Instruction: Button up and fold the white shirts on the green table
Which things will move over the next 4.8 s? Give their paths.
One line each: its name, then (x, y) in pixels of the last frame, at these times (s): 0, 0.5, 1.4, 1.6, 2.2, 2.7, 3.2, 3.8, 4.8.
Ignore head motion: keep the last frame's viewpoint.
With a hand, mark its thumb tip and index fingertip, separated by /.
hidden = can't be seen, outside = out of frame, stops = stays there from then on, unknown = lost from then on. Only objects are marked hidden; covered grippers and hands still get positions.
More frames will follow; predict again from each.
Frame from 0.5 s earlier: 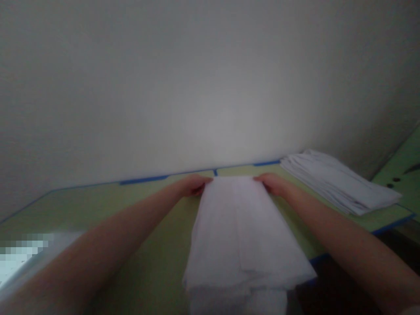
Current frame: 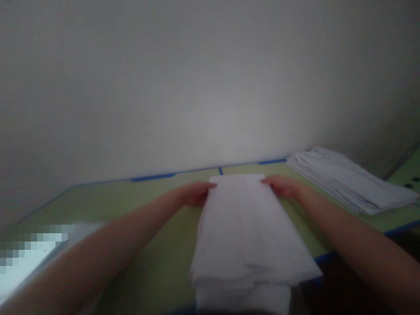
white button-up shirt: (246, 236) (244, 234) (245, 236) (246, 238) (245, 243) (250, 234) (235, 207) (227, 227) (227, 227)
left hand: (219, 186)/(217, 192) (225, 177)/(223, 182) (207, 237)/(204, 226) (206, 255)/(205, 239) (183, 312)/(209, 262) (205, 274)/(220, 253) unknown
right hand: (261, 184)/(258, 186) (262, 185)/(258, 186) (295, 250)/(281, 224) (296, 241)/(283, 220) (319, 303)/(295, 250) (310, 271)/(286, 247) (292, 117)/(281, 118) (247, 171)/(249, 175) (240, 176)/(246, 180)

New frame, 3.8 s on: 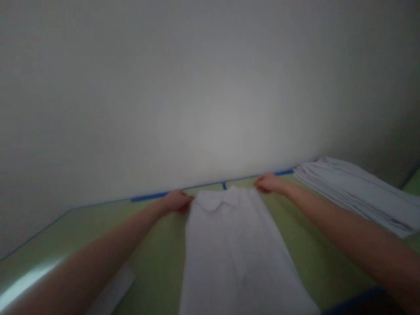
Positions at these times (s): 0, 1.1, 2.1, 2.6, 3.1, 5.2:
white button-up shirt: (236, 254) (236, 253) (235, 246) (236, 243) (237, 243) (236, 250)
left hand: (198, 199)/(192, 206) (204, 194)/(199, 202) (206, 202)/(201, 204) (205, 201)/(198, 205) unknown
right hand: (254, 187)/(257, 191) (246, 192)/(253, 196) (250, 197)/(251, 196) (247, 197)/(253, 196) (256, 202)/(261, 203) (248, 194)/(248, 196)

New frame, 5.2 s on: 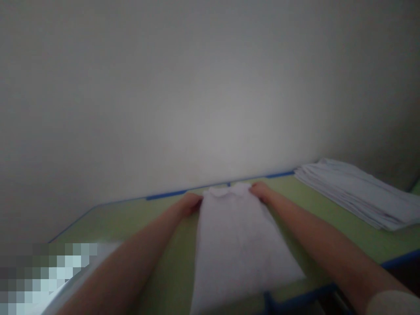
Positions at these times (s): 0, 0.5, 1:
white button-up shirt: (240, 242) (239, 239) (236, 231)
left hand: (209, 198)/(206, 200) (210, 197)/(209, 198) (221, 187)/(222, 187)
right hand: (250, 192)/(251, 193) (252, 193)/(254, 194) (251, 185)/(248, 183)

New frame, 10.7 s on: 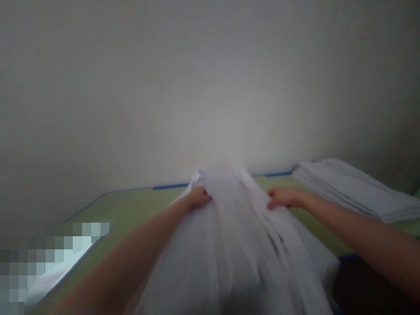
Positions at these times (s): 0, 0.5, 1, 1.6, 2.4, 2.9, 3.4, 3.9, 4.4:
white button-up shirt: (230, 249) (227, 248) (224, 237) (220, 231) (218, 226) stops
left hand: (211, 199)/(207, 200) (209, 191)/(206, 192) (210, 187)/(208, 185) (204, 176)/(203, 178) (220, 178)/(221, 180) (220, 179)/(221, 181) (219, 179)/(220, 183) (221, 180)/(222, 182) (221, 180)/(223, 182)
right hand: (271, 209)/(269, 206) (253, 231)/(250, 227) (244, 175)/(247, 179) (227, 181)/(225, 174) (221, 177)/(221, 183) (221, 181)/(222, 182) (228, 175)/(228, 180) (223, 182)/(225, 187) (225, 181)/(224, 185)

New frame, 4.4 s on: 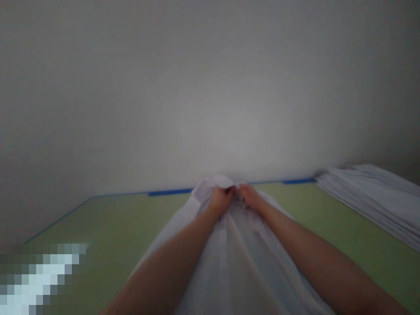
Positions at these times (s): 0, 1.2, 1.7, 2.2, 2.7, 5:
right hand: (239, 190)/(238, 196) (236, 189)/(235, 192) (238, 190)/(236, 193) (240, 192)/(236, 196) (237, 190)/(237, 192) (233, 202)/(237, 200)

